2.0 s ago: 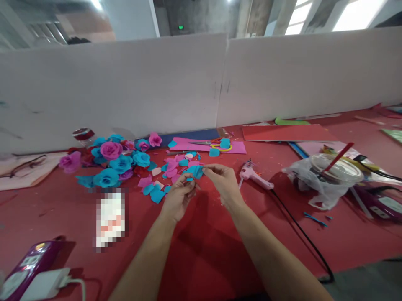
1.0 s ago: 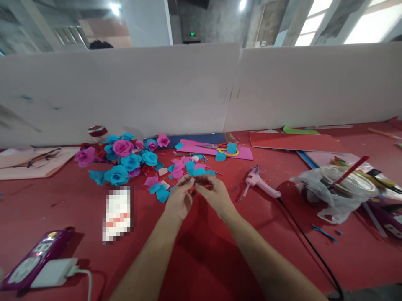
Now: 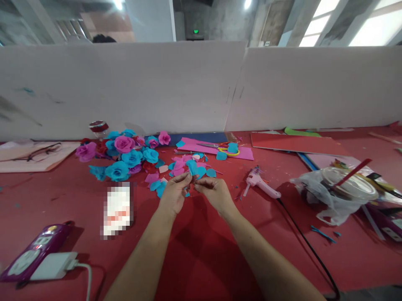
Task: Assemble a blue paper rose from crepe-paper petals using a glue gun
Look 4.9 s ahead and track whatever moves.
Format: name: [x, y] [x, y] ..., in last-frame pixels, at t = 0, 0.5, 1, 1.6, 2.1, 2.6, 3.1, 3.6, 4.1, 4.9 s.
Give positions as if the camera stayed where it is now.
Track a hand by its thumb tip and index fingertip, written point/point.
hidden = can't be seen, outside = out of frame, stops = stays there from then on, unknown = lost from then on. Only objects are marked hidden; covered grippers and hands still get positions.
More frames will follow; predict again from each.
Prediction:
left hand: [194, 175]/[191, 176] [196, 175]/[194, 177] [197, 176]/[198, 178] [196, 176]/[197, 178] [197, 176]/[199, 177] [195, 176]/[196, 176] [196, 177]/[195, 177] [196, 177]/[194, 178] [195, 178]/[185, 170] [195, 182]/[184, 173]
right hand: [195, 186]/[192, 185] [196, 187]/[190, 185] [194, 187]/[190, 186] [195, 188]/[191, 188] [197, 188]/[192, 186] [200, 188]/[191, 185] [197, 187]/[189, 189] [197, 188]/[190, 191] [199, 187]/[191, 189] [195, 190]/[186, 192]

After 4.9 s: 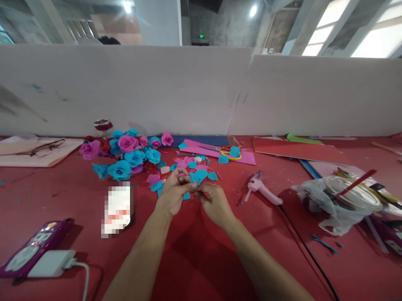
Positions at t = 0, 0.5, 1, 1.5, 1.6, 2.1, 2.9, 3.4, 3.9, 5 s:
blue paper rose bud on a stick: [193, 177] [188, 177] [192, 178] [189, 178] [190, 177] [190, 175] [191, 174] [180, 166] [181, 167] [190, 167]
left hand: [198, 185]/[186, 175] [196, 182]/[184, 172] [199, 186]/[188, 177] [199, 186]/[197, 180] [198, 186]/[198, 177] [193, 181]/[192, 169] [195, 179]/[187, 170] [187, 174]/[184, 174] [189, 174]/[187, 173] [196, 177]/[195, 173]
right hand: [197, 193]/[188, 194] [194, 193]/[189, 190] [194, 190]/[191, 194] [195, 193]/[191, 192] [195, 193]/[191, 192] [195, 191]/[192, 192] [195, 189]/[192, 189] [194, 191]/[192, 194] [200, 183]/[198, 185] [196, 186]/[195, 192]

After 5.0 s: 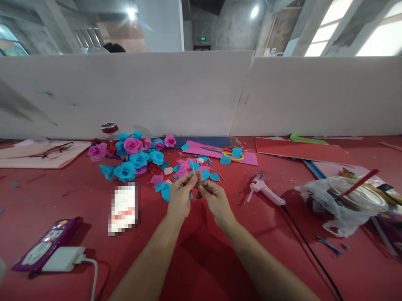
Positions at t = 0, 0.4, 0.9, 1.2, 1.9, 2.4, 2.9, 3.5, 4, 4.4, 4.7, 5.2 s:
blue paper rose bud on a stick: [192, 167] [193, 170] [191, 168] [190, 167] [188, 164] [193, 166] hidden hidden [185, 163] [187, 164] [198, 167] [174, 163]
blue crepe-paper petal: [203, 176] [204, 176] [203, 174] [205, 175] [197, 181] [201, 178] [200, 179] [211, 176] [203, 178] [207, 174] stops
left hand: [198, 177]/[197, 174] [198, 179]/[196, 175] [201, 183]/[203, 178] [205, 184]/[206, 180] [200, 184]/[191, 172] [202, 186]/[198, 172] [202, 187]/[197, 172] [195, 175]/[199, 173] [190, 174]/[194, 173] [192, 174]/[197, 173] [202, 179]/[207, 177] [182, 171]/[182, 176]
right hand: [198, 186]/[197, 192] [206, 180]/[203, 184] [203, 184]/[206, 173] [209, 181]/[204, 180] [204, 182]/[200, 180] [198, 190]/[197, 184] [201, 189]/[204, 186] [215, 176]/[216, 183] [204, 183]/[207, 192] [211, 181]/[209, 175] [212, 178]/[208, 183] [212, 177]/[208, 185]

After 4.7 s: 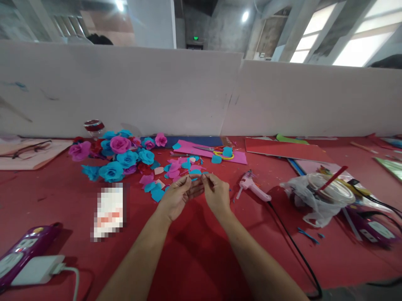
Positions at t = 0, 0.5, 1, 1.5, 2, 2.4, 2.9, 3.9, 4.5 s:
blue paper rose bud on a stick: [188, 166] [164, 163] [152, 167] [163, 167] [167, 168] [162, 168] [162, 171] [154, 169] [169, 173]
blue crepe-paper petal: [197, 174] [196, 174] [195, 175] [193, 176] [191, 177] [186, 178] [191, 184] [192, 178] [189, 184]
left hand: [193, 178]/[198, 176] [173, 170]/[173, 176] [159, 166]/[165, 178] [174, 174]/[177, 175] [187, 179]/[184, 179] [184, 177]/[181, 175] [184, 177]/[185, 171] [181, 177]/[176, 179] [188, 185]/[187, 184]
right hand: [203, 177]/[199, 182] [203, 176]/[198, 184] [195, 187]/[196, 192] [204, 174]/[202, 176] [198, 176]/[198, 178] [204, 175]/[205, 174] [195, 182]/[196, 176] [197, 178]/[197, 183] [192, 183]/[193, 185]

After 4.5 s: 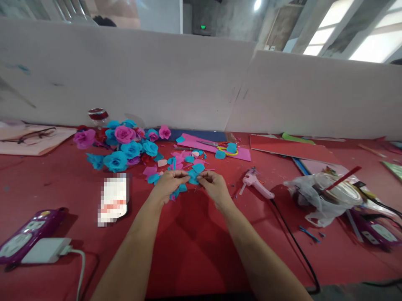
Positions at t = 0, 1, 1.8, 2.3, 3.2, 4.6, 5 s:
blue paper rose bud on a stick: [174, 165] hidden [155, 159] hidden hidden hidden hidden
blue crepe-paper petal: [193, 177] hidden hidden [190, 174] [189, 177] [200, 193] [200, 191]
pink glue gun: [254, 181] [254, 181] [254, 181] [254, 181] [254, 181] [235, 194] [224, 198]
right hand: [197, 176]/[198, 178] [205, 175]/[201, 176] [179, 182]/[177, 181] [188, 178]/[187, 182] [193, 178]/[192, 181] [232, 201]/[232, 208] [222, 204]/[230, 221]

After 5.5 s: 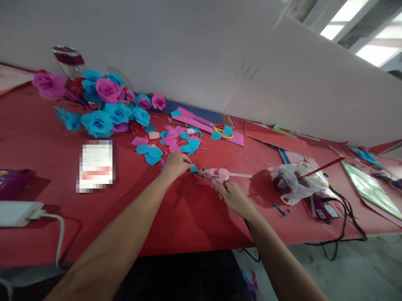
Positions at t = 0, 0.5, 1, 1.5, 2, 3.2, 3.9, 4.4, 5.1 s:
blue crepe-paper petal: [193, 169] [193, 169] [193, 169] [194, 170] [193, 169] [194, 170] [189, 160] [194, 143] [204, 144]
pink glue gun: [217, 176] [219, 174] [220, 173] [223, 173] [215, 174] [220, 173] [229, 165] [239, 155] [239, 155]
left hand: [192, 166]/[192, 167] [193, 167]/[193, 167] [192, 167]/[192, 167] [192, 167]/[192, 167] [193, 167]/[192, 167] [192, 167]/[192, 167] [188, 156]/[186, 153] [187, 149]/[181, 146] [178, 140]/[184, 146]
right hand: [213, 181]/[220, 196] [215, 179]/[223, 197] [217, 178]/[224, 195] [220, 178]/[226, 193] [212, 180]/[218, 194] [219, 180]/[220, 190] [220, 157]/[214, 150] [202, 139]/[197, 139] [209, 144]/[209, 143]

